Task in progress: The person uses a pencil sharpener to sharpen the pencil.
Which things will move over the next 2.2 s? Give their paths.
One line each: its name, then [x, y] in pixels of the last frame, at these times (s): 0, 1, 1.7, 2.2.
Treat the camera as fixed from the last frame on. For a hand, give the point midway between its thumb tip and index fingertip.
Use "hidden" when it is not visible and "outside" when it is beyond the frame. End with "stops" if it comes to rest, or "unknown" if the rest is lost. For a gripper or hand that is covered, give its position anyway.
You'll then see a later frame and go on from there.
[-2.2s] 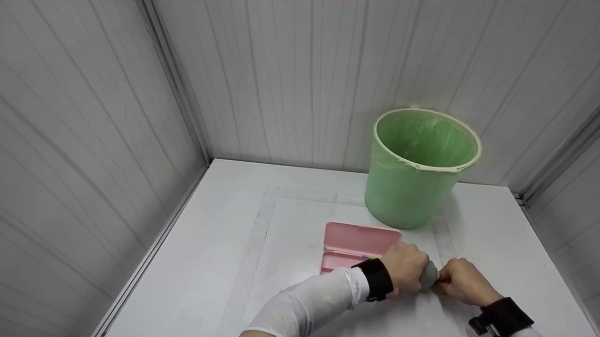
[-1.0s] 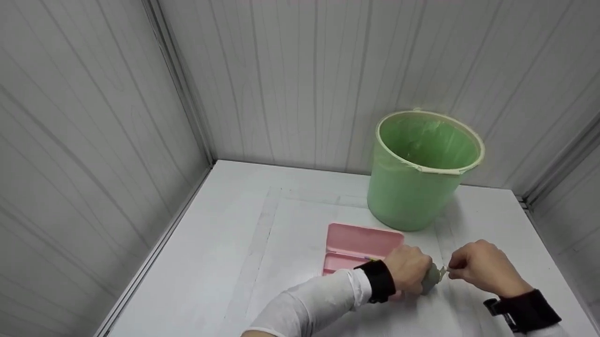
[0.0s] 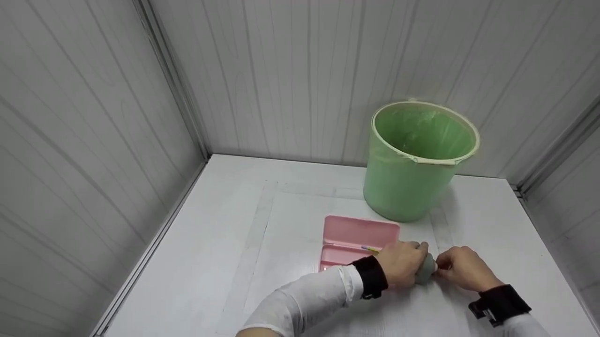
green and white pencil sharpener: [425, 267] [410, 259] stops
yellow pencil: [373, 251] [391, 257] stops
left hand: [415, 262] [381, 260] [380, 258] [377, 258]
right hand: [430, 272] [393, 261] stops

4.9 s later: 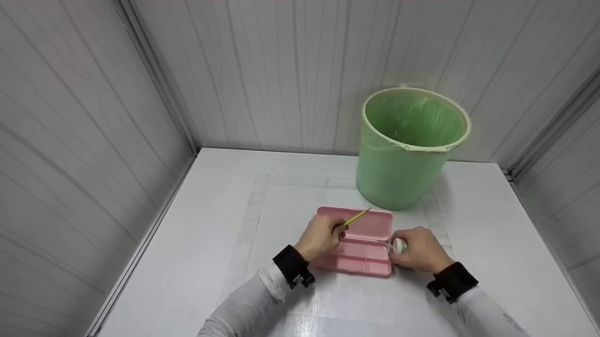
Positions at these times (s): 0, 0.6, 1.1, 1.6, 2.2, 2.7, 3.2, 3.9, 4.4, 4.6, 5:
green and white pencil sharpener: [402, 247] [402, 247] [402, 248] [402, 247] [402, 248] [402, 248] [402, 248] [405, 249] [409, 244] [409, 233] [396, 217]
yellow pencil: [352, 220] [350, 223] [355, 229] [354, 239] [354, 245] [354, 249] [355, 249] [358, 248] [361, 247] hidden hidden
left hand: [343, 228] [342, 227] [346, 232] [345, 241] [342, 246] [343, 248] [342, 246] [351, 247] [360, 242] [367, 238] [382, 238]
right hand: [388, 250] [388, 249] [388, 250] [388, 250] [388, 249] [388, 249] [391, 252] [397, 251] [398, 246] [397, 233] [390, 213]

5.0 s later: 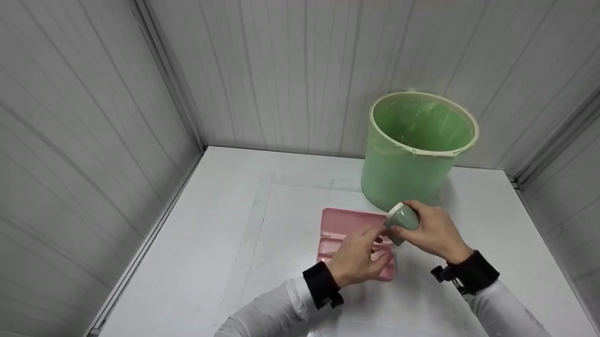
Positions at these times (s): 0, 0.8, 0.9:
green and white pencil sharpener: [401, 221] [379, 219] [378, 221]
left hand: [387, 241] [377, 222] [376, 222]
right hand: [395, 217] [379, 224] [377, 228]

